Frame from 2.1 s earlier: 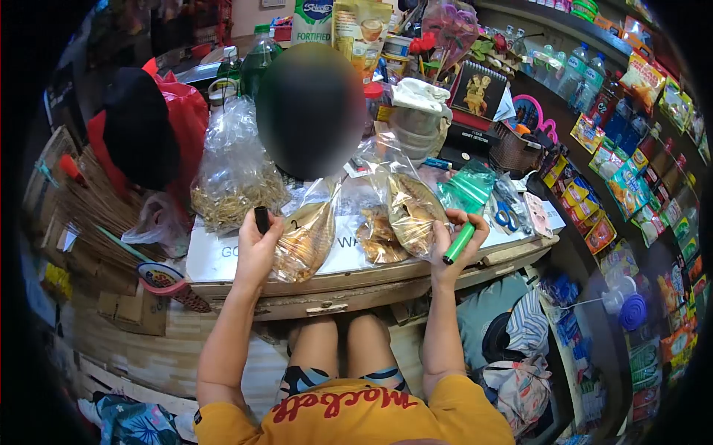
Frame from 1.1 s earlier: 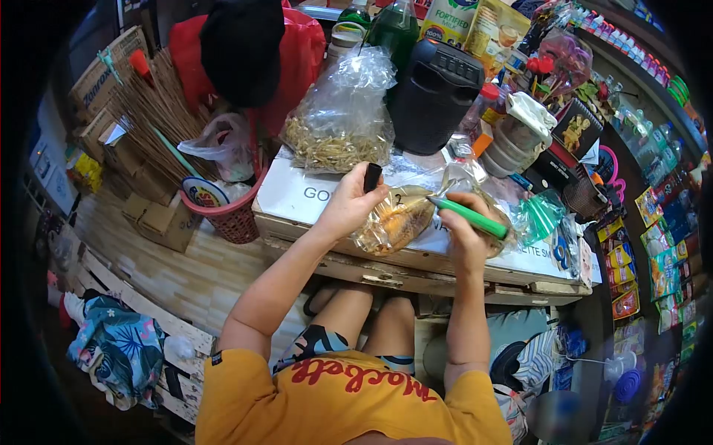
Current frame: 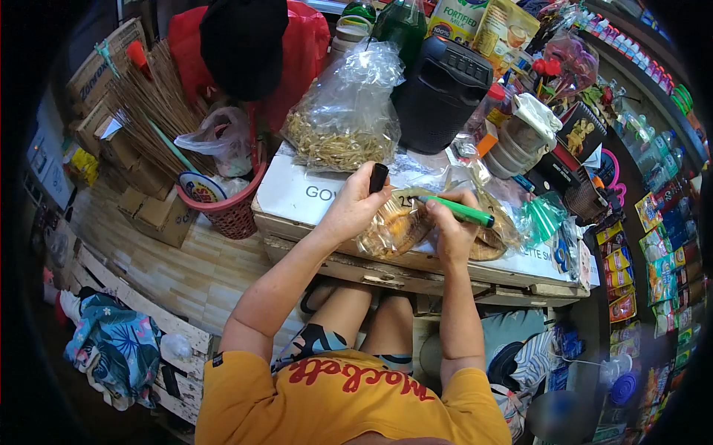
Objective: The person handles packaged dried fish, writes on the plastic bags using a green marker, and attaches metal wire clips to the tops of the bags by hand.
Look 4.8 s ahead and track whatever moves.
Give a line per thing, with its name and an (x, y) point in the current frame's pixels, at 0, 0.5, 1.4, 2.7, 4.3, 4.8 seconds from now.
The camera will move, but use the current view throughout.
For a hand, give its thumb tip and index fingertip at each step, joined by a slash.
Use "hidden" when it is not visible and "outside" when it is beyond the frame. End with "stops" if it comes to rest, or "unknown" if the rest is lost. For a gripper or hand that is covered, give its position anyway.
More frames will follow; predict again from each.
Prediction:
green marker: (459, 210) (480, 241) (457, 306) (509, 189) stops
black marker cap: (378, 177) (398, 163) hidden hidden hidden hidden
bagged dried fish marked 25: (397, 224) (408, 208) (418, 219) (411, 212) stops
large clear bag of small dried fish: (344, 113) (344, 113) (344, 113) (344, 113) (243, 102) (234, 149)
left hand: (391, 188)/(387, 184) (406, 176)/(388, 167) (438, 287)/(434, 281) (430, 181)/(433, 173) outside outside/(225, 12)
right hand: (433, 202)/(438, 206) (460, 223)/(475, 219) (456, 303)/(446, 294) (525, 184)/(523, 175) (407, 142)/(404, 138) (355, 108)/(353, 107)

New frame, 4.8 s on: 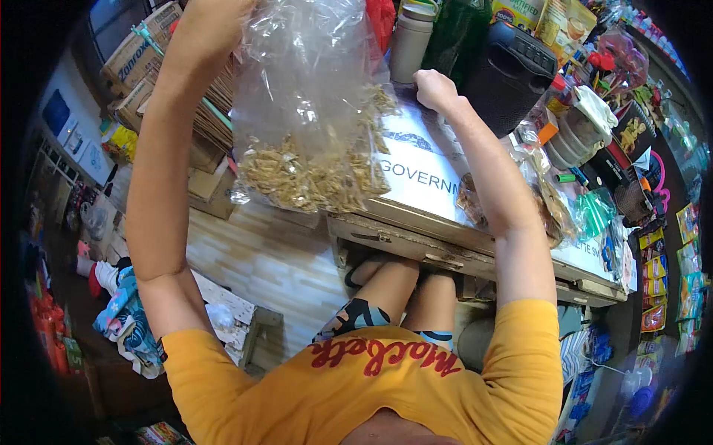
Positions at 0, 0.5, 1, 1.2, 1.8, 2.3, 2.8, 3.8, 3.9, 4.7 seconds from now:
large clear bag of small dried fish: (312, 117) (352, 111) (435, 91) (430, 94) (433, 100) stops
bent metal wire hook: hidden (451, 79) (526, 118) (530, 124) (521, 157) (520, 204) (518, 234) (477, 257) (476, 263) (591, 298)
left hand: outside outside/(394, 6) (464, 11)/(465, 23) (454, 19)/(454, 23) (509, 88)/(520, 64) (504, 181)/(503, 174) (498, 250)/(496, 254) (469, 247)/(469, 245) (471, 247)/(475, 245) (574, 261)/(583, 237)
right hand: (422, 86)/(419, 86) (461, 89)/(457, 88) (535, 138)/(531, 138) (539, 156)/(528, 139) (532, 187)/(515, 169) (537, 217)/(529, 205) (536, 228)/(535, 227) (484, 269)/(481, 265) (481, 277)/(475, 275) (580, 300)/(584, 296)

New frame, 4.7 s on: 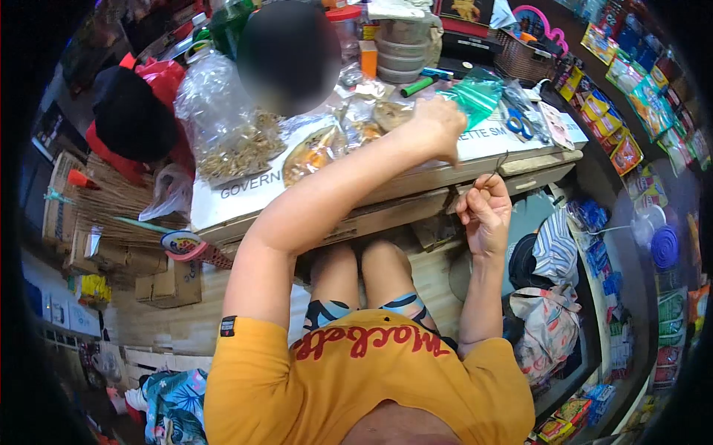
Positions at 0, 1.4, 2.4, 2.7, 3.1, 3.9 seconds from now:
bagged dried fish: (393, 115) (406, 137) (380, 203) (337, 208) (315, 148) (292, 158)
bagged dried fish: (365, 131) (365, 131) (365, 131) (365, 131) (365, 131) (393, 144)
bent metal wire hook: (488, 180) (441, 185) (422, 180) (397, 195) (436, 174) (439, 155)
left hand: (451, 155)/(448, 126) (407, 151)/(409, 117) (361, 183)/(335, 145) (335, 139)/(326, 98) (324, 89)/(320, 61) (385, 114)/(396, 89)
right hand: (471, 191)/(477, 183) (430, 194)/(432, 190) (410, 194)/(411, 192) (385, 210)/(385, 205) (423, 191)/(423, 186) (437, 147)/(436, 146)

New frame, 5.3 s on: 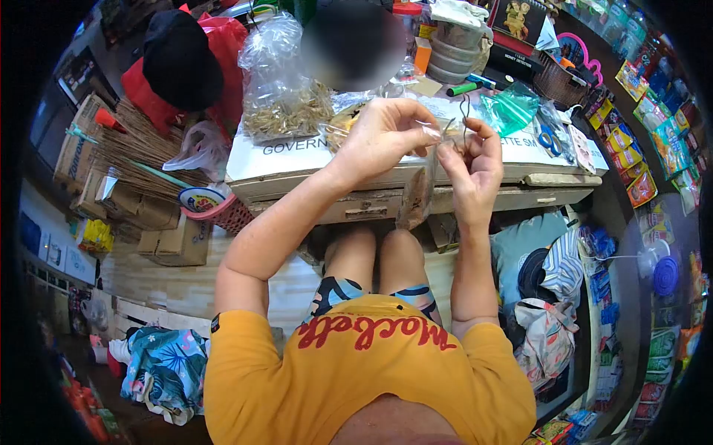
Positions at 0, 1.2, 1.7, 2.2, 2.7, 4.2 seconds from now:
bagged dried fish: (417, 191) (404, 207) (405, 216) (407, 225) hidden (451, 243)
bent metal wire hook: (465, 125) (431, 148) (429, 144) (444, 162) (446, 168) (515, 176)
left hand: (436, 136)/(437, 129) (416, 148)/(408, 133) (416, 174)/(429, 160) (426, 185)/(441, 164) (434, 213)/(448, 202) (470, 241)/(466, 211)
right hand: (447, 148)/(463, 121) (430, 173)/(444, 148) (429, 173)/(436, 143) (444, 161)/(437, 168) (447, 162)/(440, 171) (520, 178)/(507, 177)

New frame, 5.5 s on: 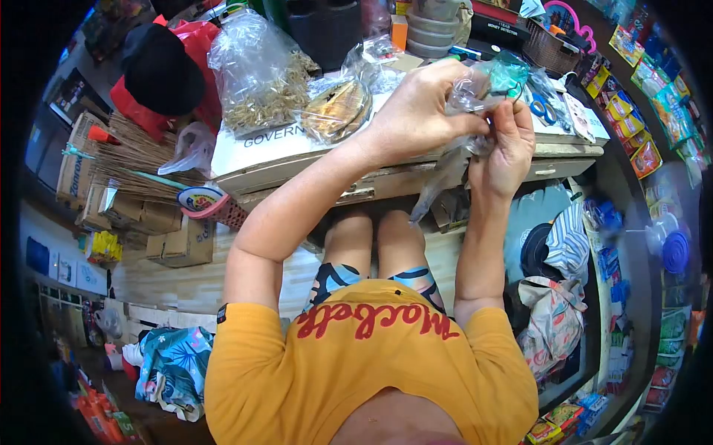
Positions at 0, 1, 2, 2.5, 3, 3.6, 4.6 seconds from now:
bagged dried fish: (336, 109) (336, 109) (336, 109) (336, 109) (351, 115) (361, 120) (443, 198)
bagged dried fish: (440, 187) (429, 221) (425, 224) (422, 225) (434, 202) (431, 197) hidden
bagged dried fish: (462, 128) (442, 194) (419, 219) (422, 227) (429, 207) (424, 203) hidden
bent metal wire hook: (513, 103) (486, 127) (452, 129) (475, 135) (492, 140) (480, 133) (513, 110)
left hand: (484, 115)/(482, 91) (464, 148)/(462, 143) (420, 186)/(436, 175) (432, 200)/(437, 166) (375, 79)/(361, 74) (388, 84)/(393, 80) (481, 121)/(481, 117)
right hand: (505, 104)/(498, 107) (486, 133)/(474, 124) (452, 133)/(443, 140) (473, 140)/(463, 138) (493, 149)/(479, 145) (481, 141)/(467, 134) (518, 113)/(500, 104)

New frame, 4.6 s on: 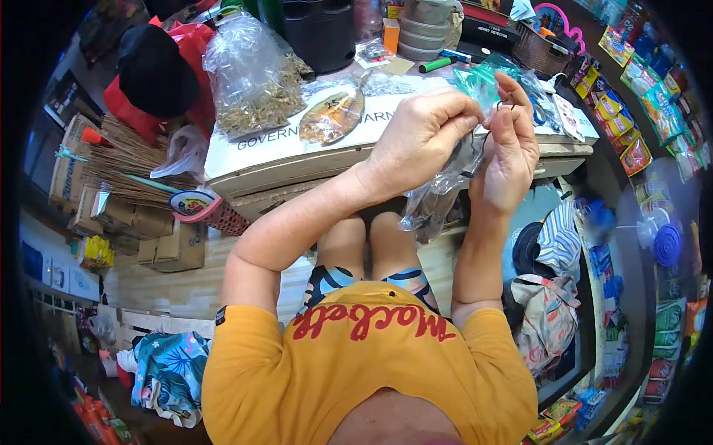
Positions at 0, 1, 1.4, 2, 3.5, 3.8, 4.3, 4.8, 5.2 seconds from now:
bagged dried fish marked 25: (332, 116) (332, 116) (332, 116) (332, 116) (406, 230) (347, 230) (242, 316) (222, 309) (221, 304)
bagged dried fish: (437, 195) (435, 218) (429, 210) (451, 215) hidden hidden hidden hidden hidden
bent metal wire hook: (504, 110) (485, 140) (512, 149) (524, 160) hidden (361, 193) (183, 301) (150, 304) (151, 282)
left hand: (473, 121)/(473, 117) (444, 204)/(457, 195) (429, 183)/(427, 163) (440, 131)/(431, 108) (396, 196)/(400, 176) (361, 257)/(369, 245) (258, 342)/(244, 331) (203, 316)/(197, 310) (194, 307)/(188, 300)
right hand: (508, 112)/(490, 105) (486, 144)/(472, 152) (523, 155)/(500, 156) (531, 167)/(507, 168) (416, 168)/(404, 183) (362, 199)/(352, 215) (184, 308)/(197, 317) (150, 313)/(162, 314) (149, 283)/(160, 293)

